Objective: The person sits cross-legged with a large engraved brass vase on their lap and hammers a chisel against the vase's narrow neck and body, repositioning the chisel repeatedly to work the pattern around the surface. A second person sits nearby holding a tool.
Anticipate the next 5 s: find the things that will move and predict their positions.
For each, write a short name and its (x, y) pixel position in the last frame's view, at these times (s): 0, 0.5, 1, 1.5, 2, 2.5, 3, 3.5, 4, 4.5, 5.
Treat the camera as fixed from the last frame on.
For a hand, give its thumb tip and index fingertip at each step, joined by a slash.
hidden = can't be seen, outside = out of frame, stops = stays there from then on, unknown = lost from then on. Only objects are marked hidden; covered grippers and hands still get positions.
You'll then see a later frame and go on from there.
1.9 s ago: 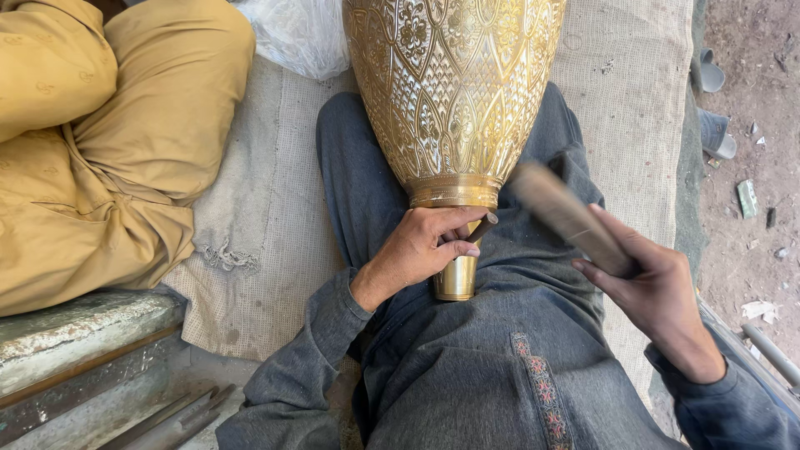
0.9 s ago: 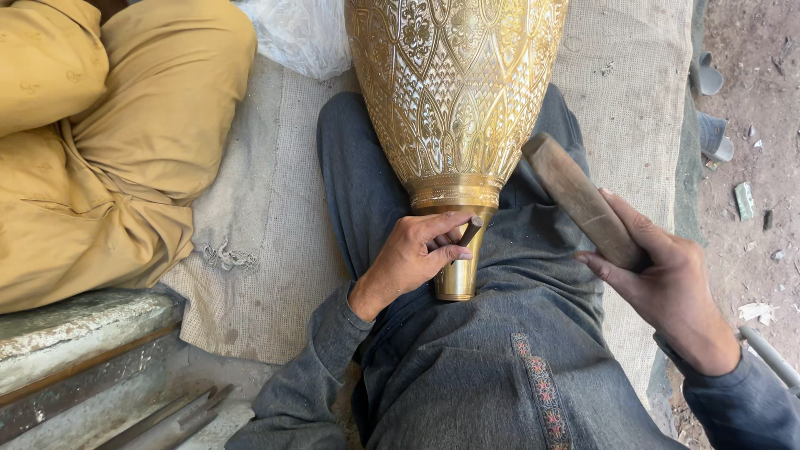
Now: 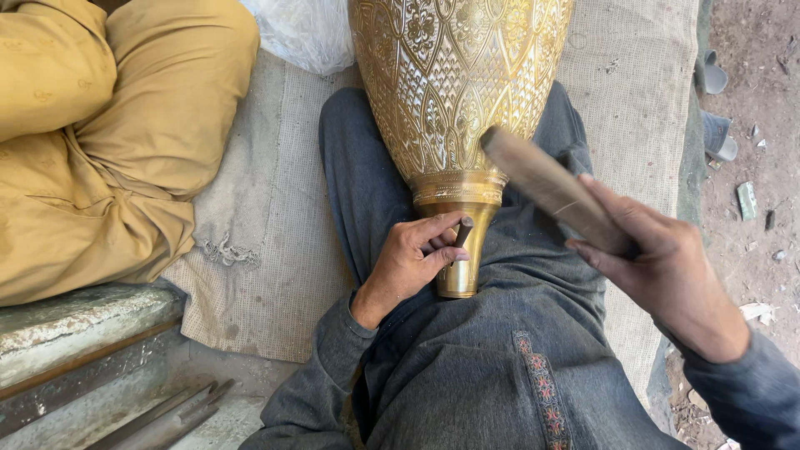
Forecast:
wooden mallet stick: (590, 219) (584, 223) (582, 223) (581, 215) (583, 213) (579, 201) (581, 204) (599, 215) (602, 242) (596, 279) (588, 230)
small metal chisel: (461, 235) (458, 237) (452, 239) (446, 239) (441, 242) (419, 243) (424, 261) (434, 260) (469, 252) (480, 260) (448, 249)
left hand: (466, 256)/(468, 215) (465, 258)/(465, 218) (458, 258)/(455, 218) (457, 258)/(449, 219) (452, 259)/(444, 223) (434, 251)/(416, 222) (442, 266)/(420, 245) (449, 264)/(436, 247) (471, 276)/(475, 236) (474, 280)/(489, 248) (457, 267)/(452, 231)
right hand: (577, 254)/(586, 174) (572, 260)/(569, 178) (570, 258)/(557, 187) (563, 244)/(538, 180) (562, 238)/(531, 189) (559, 242)/(552, 158) (539, 219)/(512, 170) (542, 225)/(489, 193) (583, 271)/(594, 203) (575, 300)/(599, 243) (566, 254)/(575, 187)

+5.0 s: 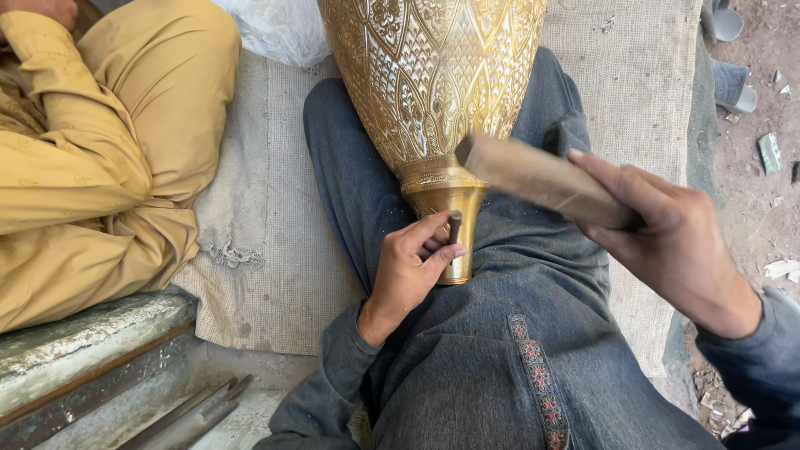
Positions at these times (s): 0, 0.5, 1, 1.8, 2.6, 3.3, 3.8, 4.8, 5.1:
wooden mallet stick: (594, 200) (568, 190) (604, 203) (610, 220) (623, 259) (597, 220) (613, 203) (593, 206) (590, 226)
small metal chisel: (454, 231) (425, 246) (435, 244) (473, 233) (496, 249) (467, 231) (448, 232) (478, 212) (480, 215)
left hand: (465, 249)/(457, 213) (442, 248)/(424, 233) (450, 249)/(432, 226) (475, 252)/(477, 216) (484, 266)/(507, 241) (471, 251)/(471, 216) (460, 249)/(452, 213) (481, 234)/(482, 190) (482, 239)/(486, 194)
right hand: (572, 227)/(577, 157) (535, 223)/(489, 157) (555, 214)/(505, 178) (589, 249)/(607, 178) (583, 271)/(611, 238) (587, 252)/(572, 189) (584, 235)/(556, 182) (579, 236)/(593, 169) (568, 259)/(567, 202)

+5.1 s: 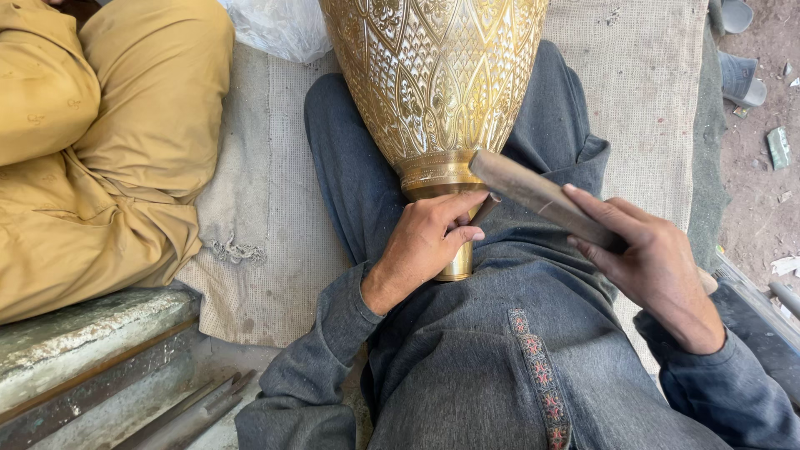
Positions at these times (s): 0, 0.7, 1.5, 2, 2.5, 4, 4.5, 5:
wooden mallet stick: (594, 222) (595, 212) (596, 200) (593, 214) (579, 195) (545, 179) (527, 174) (543, 178)
small metal chisel: (482, 211) (481, 212) (477, 213) (475, 216) (427, 216) (441, 220) stops
left hand: (485, 236)/(489, 190) (484, 237)/(485, 189) (481, 237)/(480, 192) (480, 239)/(477, 198) (444, 222)/(423, 196) (456, 232)/(434, 197) (456, 233)/(433, 201) (457, 237)/(440, 208)
right hand: (572, 255)/(571, 198) (578, 246)/(586, 179) (578, 240)/(598, 165) (576, 256)/(569, 182) (571, 231)/(569, 155) (507, 215)/(478, 167) (506, 208)/(486, 150) (533, 213)/(519, 144)

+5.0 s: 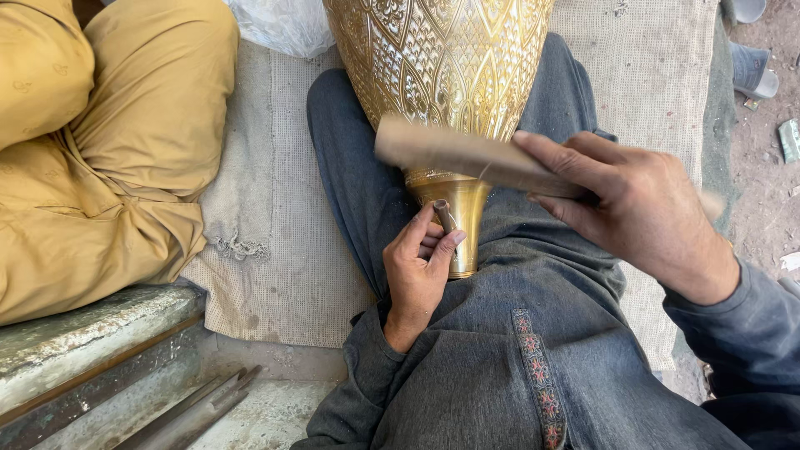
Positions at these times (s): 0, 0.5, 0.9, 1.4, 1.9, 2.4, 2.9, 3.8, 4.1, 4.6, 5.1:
wooden mallet stick: (548, 172) (576, 224) (584, 232) (616, 230) (588, 247) (590, 241) (593, 233) (584, 145) (571, 140) (542, 153) (595, 156)
small metal chisel: (446, 220) (448, 203) (490, 221) (494, 221) (492, 224) (492, 225) (488, 225) (433, 229) stops
left hand: (460, 232)/(443, 203) (458, 222)/(448, 180) (484, 239)/(503, 200) (487, 243)/(505, 205) (488, 245)/(503, 206) (488, 247)/(500, 207) (485, 248)/(496, 207) (446, 234)/(428, 208) (451, 232)/(432, 210) (451, 233)/(430, 209) (457, 235)/(442, 222)
right hand: (538, 208)/(524, 139) (560, 255)/(574, 200) (566, 261)/(588, 214) (589, 257)/(607, 212) (585, 280)/(590, 226) (578, 270)/(592, 220) (580, 264)/(598, 213) (522, 171)/(469, 144) (514, 170)/(463, 140) (493, 191)/(457, 134) (524, 198)/(485, 163)

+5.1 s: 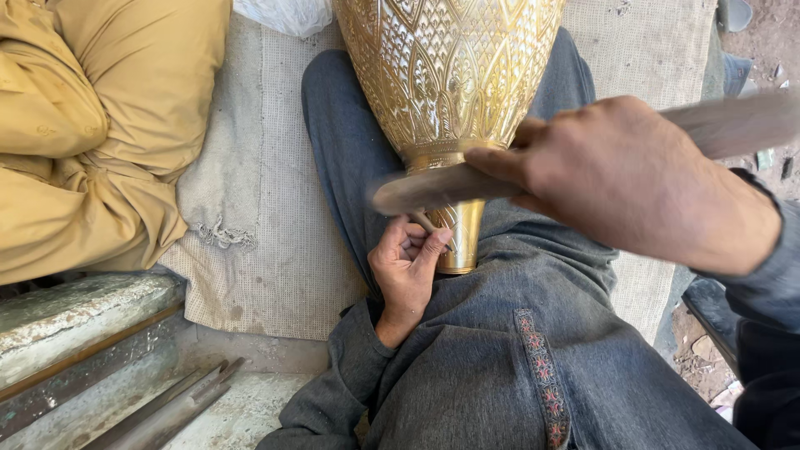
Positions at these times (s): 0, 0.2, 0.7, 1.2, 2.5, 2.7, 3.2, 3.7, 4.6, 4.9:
wooden mallet stick: (588, 156) (569, 158) (583, 149) (534, 160) (588, 191) (592, 194) (591, 200) (584, 200) (595, 214) (589, 210)
small metal chisel: (428, 225) (426, 225) (403, 217) (418, 216) (425, 218) (429, 212) (426, 213) (412, 227) (434, 217) (434, 217)
left hand: (446, 230)/(431, 216) (443, 232)/(424, 206) (422, 223)/(401, 204) (435, 218)/(416, 193) (442, 219)/(426, 207) (445, 222)/(427, 188) (441, 216)/(430, 207) (430, 227)/(411, 213) (448, 228)/(436, 200) (448, 230)/(437, 196)
right hand: (515, 195)/(478, 158) (506, 202)/(473, 152) (537, 198)/(498, 122) (513, 203)/(474, 133) (531, 224)/(503, 165) (546, 225)/(528, 165) (561, 240)/(536, 162) (541, 203)/(484, 166) (557, 246)/(536, 186) (552, 240)/(526, 176)

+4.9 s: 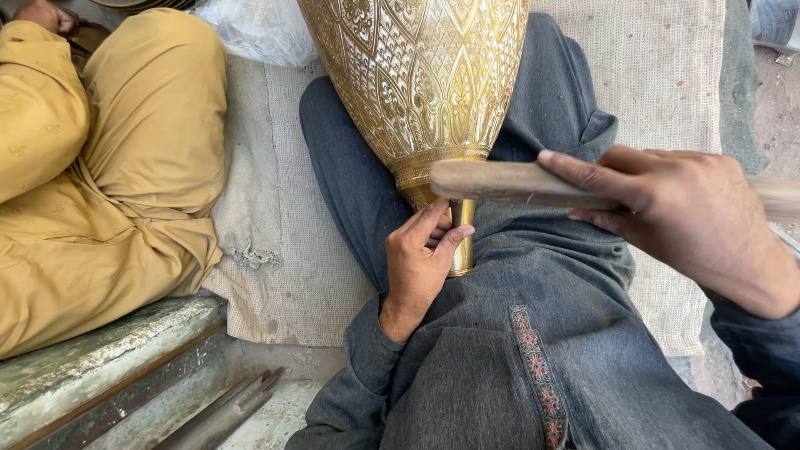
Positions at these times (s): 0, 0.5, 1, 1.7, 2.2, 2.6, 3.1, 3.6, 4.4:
wooden mallet stick: (619, 190) (615, 193) (614, 193) (604, 198) (619, 216) (621, 204) (611, 204) (674, 199) (637, 196)
small metal chisel: (456, 216) (461, 212) (441, 228) (450, 225) (466, 221) (471, 219) (468, 201) (512, 213) (495, 201)
left hand: (473, 227)/(457, 194) (475, 228)/(462, 189) (457, 233)/(437, 206) (467, 236)/(446, 205) (480, 237)/(467, 199) (480, 240)/(470, 200) (475, 220)/(477, 180) (500, 233)/(522, 199) (494, 223)/(500, 179)
right hand: (583, 226)/(546, 163) (593, 224)/(577, 149) (581, 224)/(570, 153) (571, 233)/(548, 159) (603, 250)/(582, 193) (590, 238)/(587, 155) (573, 236)/(594, 180) (622, 214)/(658, 190) (615, 209)/(619, 177)

